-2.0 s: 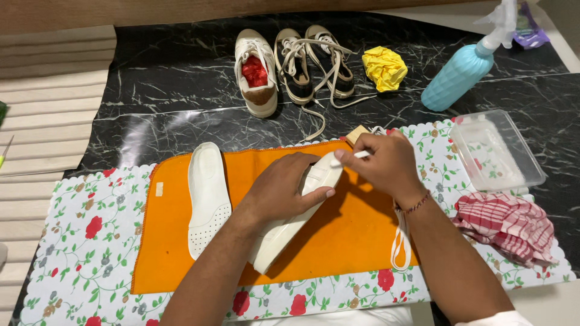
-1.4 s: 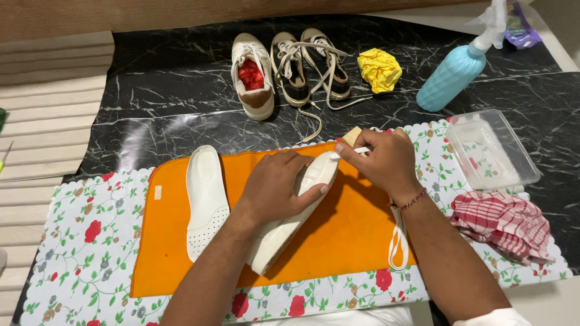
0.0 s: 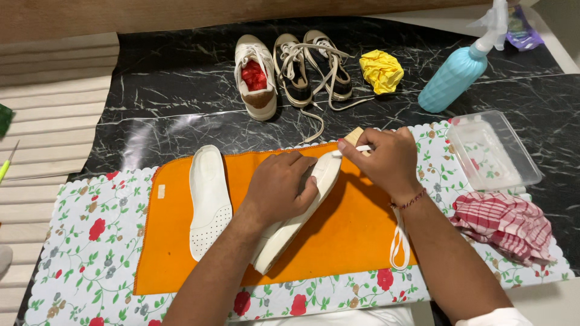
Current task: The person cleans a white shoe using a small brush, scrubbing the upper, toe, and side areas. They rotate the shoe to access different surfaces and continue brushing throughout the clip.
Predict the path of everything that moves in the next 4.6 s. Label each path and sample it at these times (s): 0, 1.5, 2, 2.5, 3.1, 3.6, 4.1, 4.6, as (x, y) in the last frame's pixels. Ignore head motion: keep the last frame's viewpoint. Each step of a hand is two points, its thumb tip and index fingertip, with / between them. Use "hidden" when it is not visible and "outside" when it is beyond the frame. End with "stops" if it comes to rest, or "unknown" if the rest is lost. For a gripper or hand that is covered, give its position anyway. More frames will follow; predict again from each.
small white brush: (355, 149) (358, 147) (359, 147) (358, 149) (349, 168) (350, 165) stops
right hand: (338, 144)/(358, 156) (343, 141)/(362, 151) (342, 142)/(363, 153) (342, 142)/(363, 152) (329, 161)/(352, 166) (331, 159)/(354, 165) (332, 157)/(353, 164) (328, 156)/(349, 165)

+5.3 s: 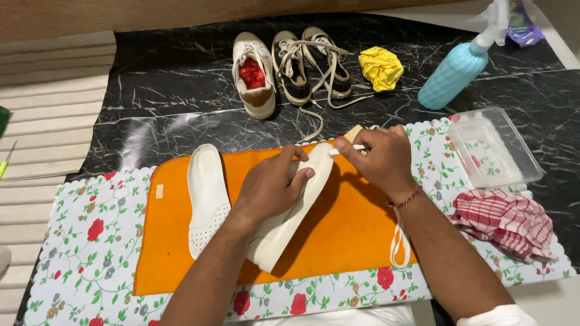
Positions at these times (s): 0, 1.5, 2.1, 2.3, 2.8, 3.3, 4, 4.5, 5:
white sneaker without laces: (290, 209) (297, 198) stops
small white brush: (352, 149) (346, 150) (350, 147) (340, 172) (347, 158) (349, 141) (344, 161) (337, 175) (340, 172)
left hand: (306, 171)/(304, 158) (310, 160)/(301, 150) stops
right hand: (336, 143)/(358, 156) (326, 146)/(346, 156) (332, 144)/(352, 154) (317, 167)/(341, 172) (329, 153)/(350, 159) (337, 137)/(351, 141) (330, 154)/(345, 156) (324, 165)/(339, 167) (327, 164)/(342, 167)

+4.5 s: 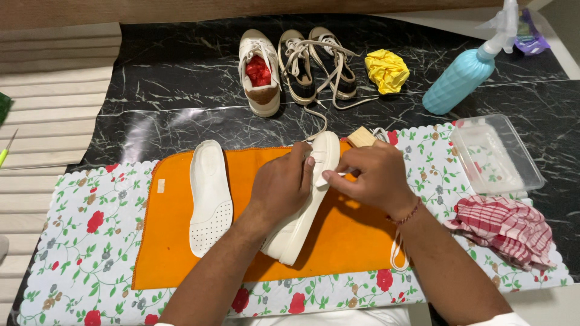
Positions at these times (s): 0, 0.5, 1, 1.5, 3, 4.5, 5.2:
small white brush: (340, 176) (343, 173) (344, 172) (339, 185) (334, 186) (343, 176) (348, 157)
right hand: (327, 165)/(342, 167) (330, 164)/(345, 168) (333, 166)/(349, 169) (324, 182)/(341, 179) (316, 179)/(335, 181) (326, 174)/(344, 174) (332, 158)/(346, 158)

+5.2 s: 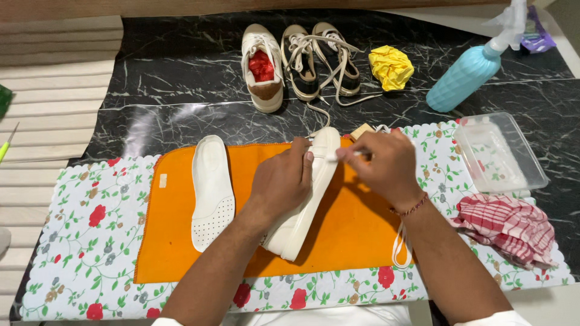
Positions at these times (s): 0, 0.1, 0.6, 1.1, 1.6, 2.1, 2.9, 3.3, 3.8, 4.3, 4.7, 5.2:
white sneaker without laces: (302, 196) (303, 195) (301, 194) (304, 182) stops
small white brush: (352, 155) (356, 146) (352, 158) (345, 167) (347, 166) (344, 177) (351, 154) (346, 168) (344, 172) (340, 182) (346, 173) (349, 164)
left hand: (309, 154)/(308, 149) (310, 154)/(309, 149) (310, 164)/(299, 158) (306, 145)/(309, 162) (307, 146)/(306, 161) (309, 147)/(304, 164) (311, 150)/(302, 164) (307, 149)/(298, 164) stops
right hand: (336, 156)/(350, 156) (342, 144)/(356, 146) (338, 156)/(353, 159) (329, 163)/(344, 164) (329, 162)/(344, 164) (324, 173)/(340, 173) (334, 152)/(352, 160) (327, 166)/(345, 168) (327, 175)/(345, 171) (322, 182)/(340, 179) (327, 171)/(341, 173) (330, 163)/(346, 165)

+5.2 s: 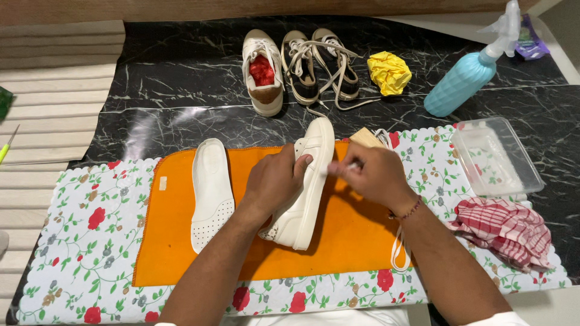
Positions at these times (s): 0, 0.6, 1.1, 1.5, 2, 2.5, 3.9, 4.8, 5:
white sneaker without laces: (304, 186) (304, 186) (304, 185) (299, 183) (303, 170) (304, 170) (308, 170) stops
small white brush: (348, 168) (337, 186) (337, 188) (339, 177) (341, 175) (338, 178) (344, 164) (340, 169) (338, 174)
left hand: (306, 153)/(296, 168) (306, 153)/(297, 167) (307, 155)/(293, 167) (306, 175)/(298, 167) (308, 157)/(305, 143) (307, 158)/(299, 142) (305, 159)/(297, 157) stops
right hand: (329, 167)/(345, 169) (318, 189)/(335, 183) (316, 187)/(337, 183) (321, 176)/(340, 176) (323, 176)/(341, 175) (317, 177)/(335, 178) (324, 165)/(341, 169) (319, 164)/(336, 167) (316, 172)/(335, 174)

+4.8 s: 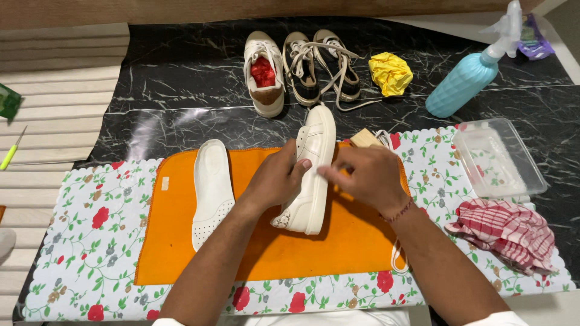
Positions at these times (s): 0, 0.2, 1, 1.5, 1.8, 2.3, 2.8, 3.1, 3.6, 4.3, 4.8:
small white brush: (341, 170) (339, 176) (344, 174) (345, 168) (343, 175) (344, 177) (346, 170) (347, 157) (341, 166) (345, 159) (341, 167)
left hand: (306, 158)/(299, 161) (306, 159)/(298, 161) (303, 159)/(292, 158) (303, 159)/(293, 159) (302, 160)/(292, 159) (303, 161)/(292, 160) (304, 161)/(293, 160) (306, 162)/(294, 154) (306, 162)/(305, 133) stops
right hand: (320, 166)/(337, 168) (317, 173)/(336, 175) (321, 174)/(339, 175) (325, 165)/(341, 169) (326, 182)/(335, 180) (325, 181)/(343, 181) (324, 169)/(341, 171) (328, 160)/(345, 162) (319, 172)/(338, 173) (323, 162)/(343, 166) (319, 169)/(341, 170)

